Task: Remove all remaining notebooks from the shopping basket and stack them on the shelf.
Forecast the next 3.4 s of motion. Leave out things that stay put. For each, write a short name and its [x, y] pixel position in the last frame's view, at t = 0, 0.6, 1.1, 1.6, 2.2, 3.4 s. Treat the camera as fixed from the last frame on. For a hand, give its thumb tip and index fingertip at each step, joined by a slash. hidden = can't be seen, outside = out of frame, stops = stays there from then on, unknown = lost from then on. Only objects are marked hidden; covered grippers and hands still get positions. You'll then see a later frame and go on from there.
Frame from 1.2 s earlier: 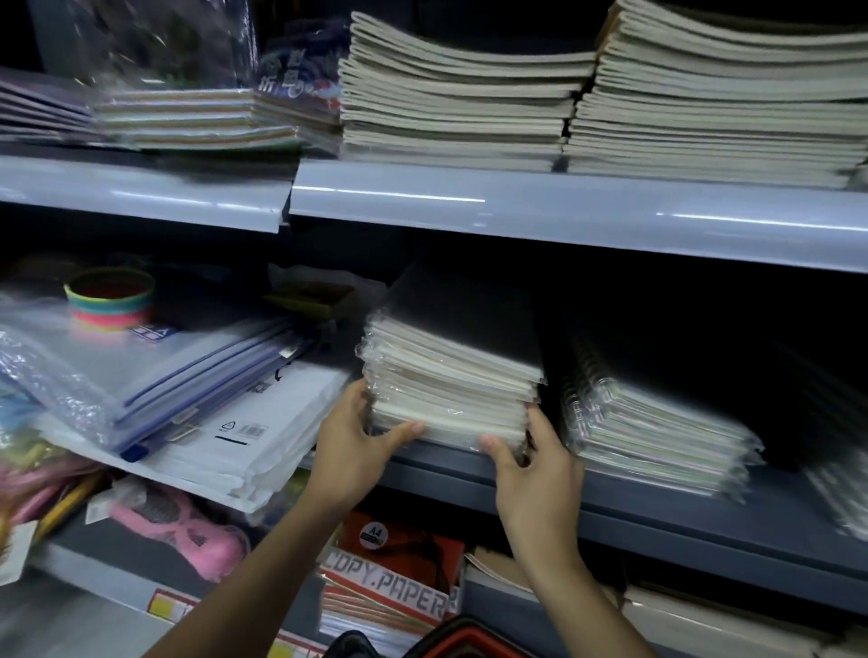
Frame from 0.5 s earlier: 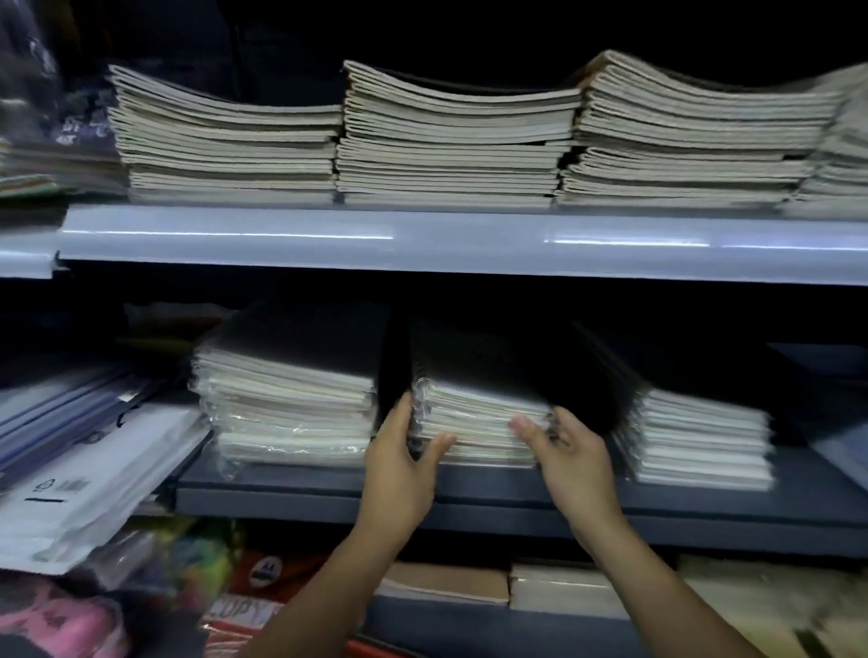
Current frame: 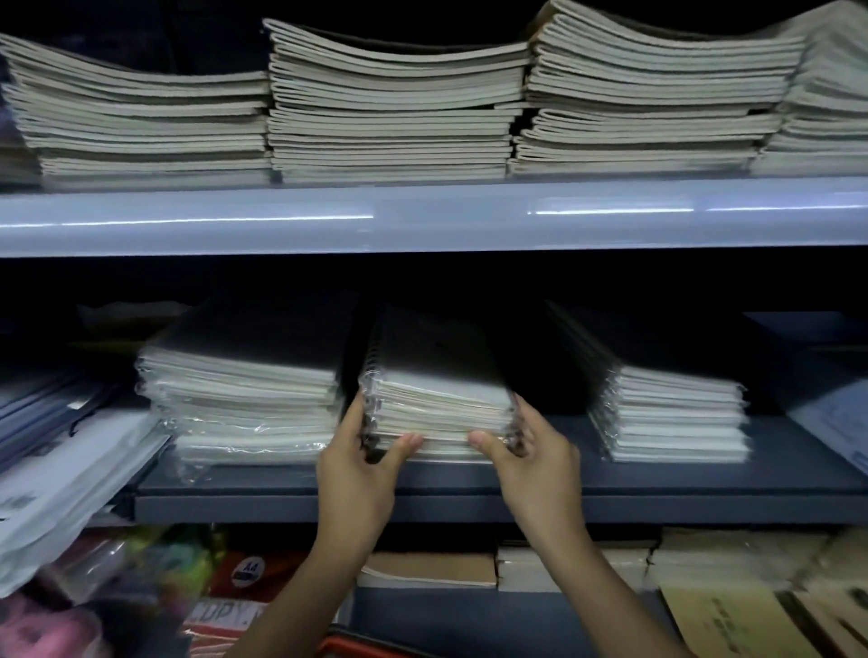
stack of thick dark-covered notebooks: [662, 396] [636, 399] [601, 397] [606, 397] [618, 401] [618, 401]
left hand: [424, 434]/[379, 386] [671, 436]/[608, 354] [627, 425]/[573, 369] [616, 411]/[551, 368] [178, 366]/[133, 354] [215, 425]/[195, 379]
right hand: [468, 435]/[503, 386] [724, 378]/[710, 378] [659, 418]/[666, 381] [676, 391]/[664, 397] [259, 406]/[312, 352] [285, 380]/[332, 370]

